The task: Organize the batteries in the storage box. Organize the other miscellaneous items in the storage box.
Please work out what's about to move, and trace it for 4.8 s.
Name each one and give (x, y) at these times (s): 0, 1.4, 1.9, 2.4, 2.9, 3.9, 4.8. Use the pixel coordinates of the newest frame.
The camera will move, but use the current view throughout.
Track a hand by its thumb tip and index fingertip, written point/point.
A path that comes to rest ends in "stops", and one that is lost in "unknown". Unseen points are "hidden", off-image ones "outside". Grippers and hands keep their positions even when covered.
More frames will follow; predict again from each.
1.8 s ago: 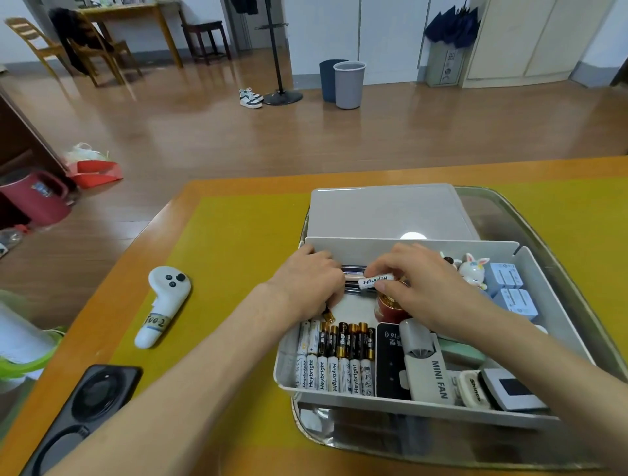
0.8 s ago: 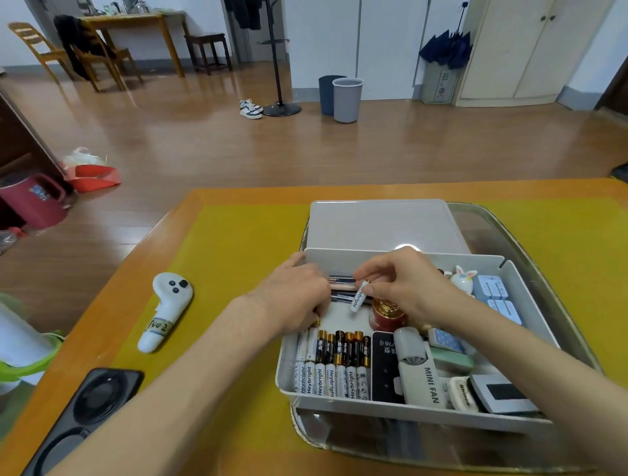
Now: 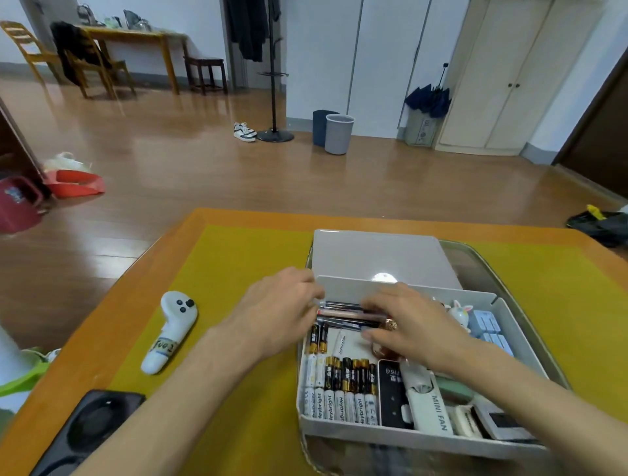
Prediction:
white mini fan: (424, 398) (424, 398) (425, 392) (415, 370) (394, 353) (413, 387) (376, 347)
white cube charger: hidden (494, 380) (483, 377) (483, 375) (485, 374) (496, 340) (490, 366)
left hand: (324, 297)/(331, 290) (387, 334)/(372, 338) (464, 397)/(395, 387) (447, 365)/(396, 364) (425, 350)/(376, 347) (438, 394)/(398, 382) (384, 371)/(368, 345)
right hand: (359, 333)/(360, 309) (489, 366)/(476, 346) (478, 379)/(469, 355) (476, 381)/(469, 357) (481, 380)/(469, 356) (498, 339)/(499, 324) (451, 368)/(451, 358)

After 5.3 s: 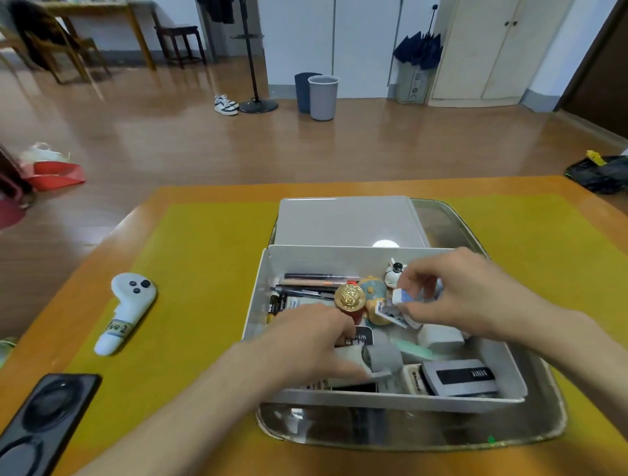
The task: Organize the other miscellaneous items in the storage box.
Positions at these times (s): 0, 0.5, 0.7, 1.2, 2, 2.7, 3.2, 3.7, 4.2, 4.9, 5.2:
white mini fan: (365, 361) (362, 366) (362, 366) (362, 366) (362, 366) (362, 366) (358, 364) (425, 302) (416, 321) (381, 327) (392, 347)
blue patterned eraser: (409, 295) (315, 272) (306, 280) (311, 298) (318, 300) (316, 298) stops
green eraser: (414, 350) (414, 350) (414, 350) (414, 350) (402, 324) (301, 312) (312, 310) stops
left hand: (370, 368)/(352, 339) (295, 308)/(297, 312) (290, 308)/(287, 310) (291, 311)/(286, 313) (312, 298)/(313, 292) (264, 270)/(267, 263) (303, 283)/(301, 288) (360, 310)/(362, 307) (378, 360)/(392, 355) (392, 334)/(364, 327) (380, 366)/(351, 355)
right hand: (401, 309)/(408, 297) (312, 273)/(321, 270) (303, 285)/(310, 280) (316, 286)/(318, 267) (399, 323)/(420, 324) (295, 313)/(308, 305) (352, 368)/(348, 336) (427, 317)/(421, 290) (414, 339)/(406, 308) (393, 335)/(376, 310) (442, 354)/(427, 316)

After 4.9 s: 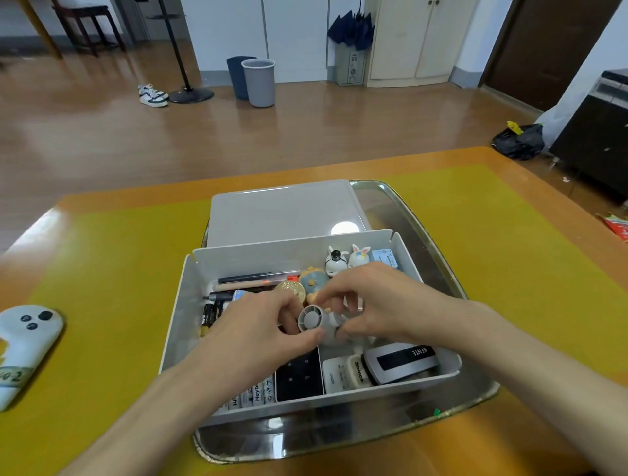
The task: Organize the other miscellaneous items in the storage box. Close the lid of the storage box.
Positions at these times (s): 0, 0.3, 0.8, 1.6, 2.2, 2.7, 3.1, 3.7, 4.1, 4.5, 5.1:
white mini fan: (321, 322) (333, 341) (334, 338) (373, 335) stops
white cube charger: (383, 323) (385, 323) (386, 317) (367, 296) (336, 313) stops
left hand: (328, 329)/(300, 326) (319, 364)/(292, 357) (329, 345)/(318, 341) (356, 338)/(350, 340) (296, 312)/(298, 316) (333, 330)/(334, 309) (318, 321)/(336, 307) (204, 238)/(217, 236) (211, 212)/(210, 214) (220, 238)/(206, 233) (223, 219)/(202, 219)
right hand: (333, 328)/(314, 304) (383, 339)/(367, 302) (387, 319)/(373, 303) (372, 300)/(372, 284) (335, 321)/(328, 306) (387, 346)/(386, 328) (398, 374)/(396, 350) (372, 245)/(367, 242) (352, 208)/(364, 212) (352, 220)/(360, 217) (344, 214)/(354, 210)

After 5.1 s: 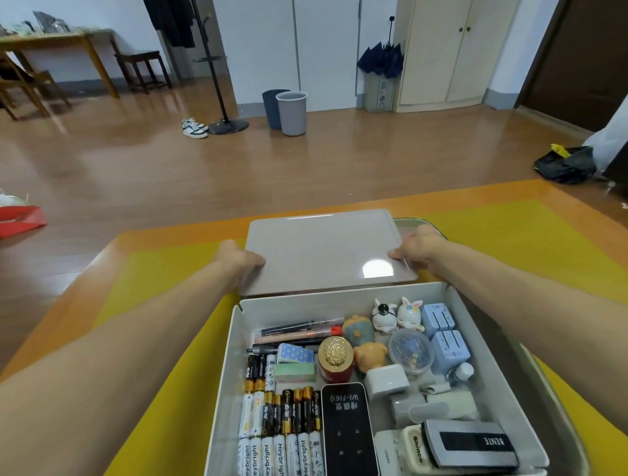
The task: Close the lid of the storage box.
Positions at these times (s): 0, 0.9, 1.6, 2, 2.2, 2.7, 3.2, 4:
grey storage box lid: (326, 252) (361, 292) (361, 378) (362, 376) (360, 377) (361, 379) (376, 377) (386, 382)
left hand: (265, 261)/(244, 260) (221, 283)/(211, 308) (214, 378)/(203, 410) (221, 366)/(210, 398) (221, 372)/(211, 402) (222, 376)/(211, 405) (237, 375)/(236, 409) (245, 384)/(245, 397)
right hand: (388, 257)/(398, 253) (479, 264)/(485, 276) (479, 334)/(494, 347) (483, 342)/(494, 357) (483, 345)/(496, 359) (484, 347)/(493, 356) (495, 348)/(485, 339) (524, 365)/(505, 348)

